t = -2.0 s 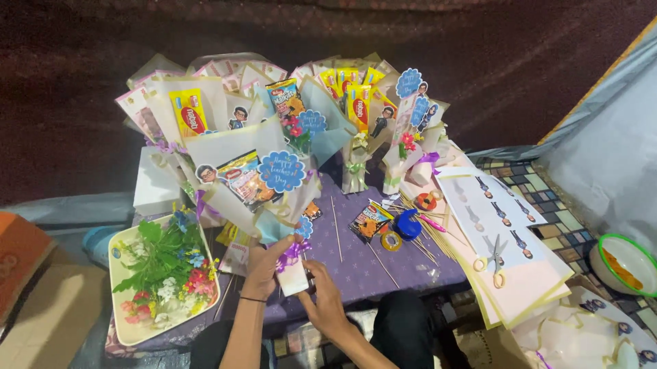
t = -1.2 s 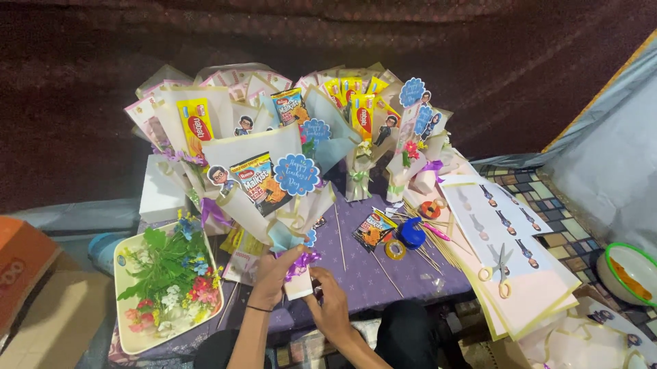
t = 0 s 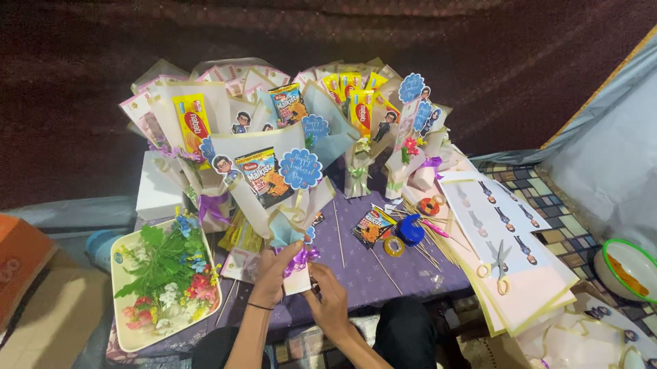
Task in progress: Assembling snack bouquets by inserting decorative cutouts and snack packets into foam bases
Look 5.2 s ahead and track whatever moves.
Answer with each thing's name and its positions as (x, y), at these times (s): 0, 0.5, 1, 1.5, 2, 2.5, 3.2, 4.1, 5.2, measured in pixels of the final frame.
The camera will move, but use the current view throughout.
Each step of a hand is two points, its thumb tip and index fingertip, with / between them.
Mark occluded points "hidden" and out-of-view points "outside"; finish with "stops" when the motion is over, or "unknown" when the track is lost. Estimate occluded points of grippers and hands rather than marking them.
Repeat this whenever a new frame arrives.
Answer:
white-wrapped Malkist snack bouquet with purple bow: (275, 202) (269, 202) (283, 204) (290, 208) (331, 231) (333, 237) (323, 231) stops
cartoon man cutout on a stick: (229, 174) (221, 178) (238, 174) (248, 176) (300, 187) (309, 195) (320, 188) (318, 197) (317, 197)
left hand: (298, 248)/(304, 242) (293, 248)/(299, 239) (302, 251)/(306, 238) (308, 257)/(310, 246) (318, 277)/(314, 257) (314, 273)/(322, 266) (317, 281)/(317, 262) stops
right hand: (301, 288)/(305, 267) (288, 295)/(305, 260) (298, 293)/(311, 268) (322, 309)/(325, 289) (329, 184)/(323, 166) (311, 188)/(314, 183) (322, 175)/(322, 174) (316, 181)/(316, 181) (317, 185)/(319, 184)

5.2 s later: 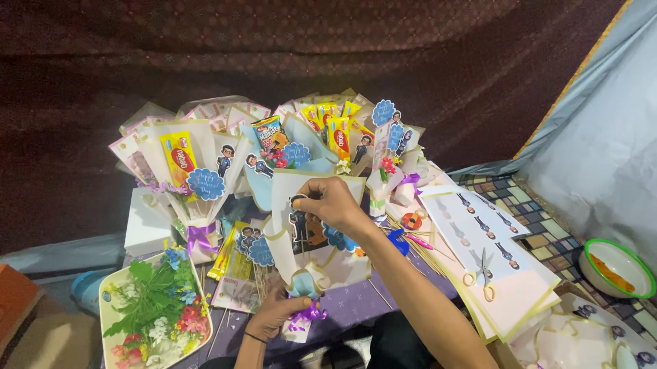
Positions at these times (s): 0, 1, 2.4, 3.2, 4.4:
left hand: (308, 303)/(308, 284) (280, 283)/(306, 274) (288, 281)/(300, 281) (315, 316)/(316, 300) (316, 306)/(311, 288)
right hand: (297, 208)/(300, 207) (291, 208)/(289, 205) (290, 201)/(288, 201) (288, 200)/(287, 201) (282, 206)/(282, 207)

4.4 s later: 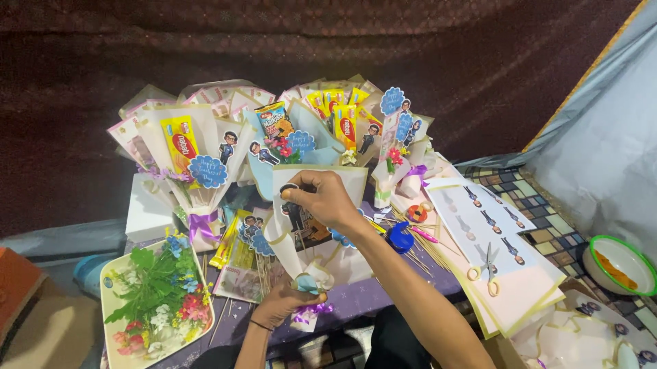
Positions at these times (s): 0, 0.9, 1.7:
left hand: (319, 297)/(314, 279) (318, 299)/(317, 288) (318, 300)/(317, 292)

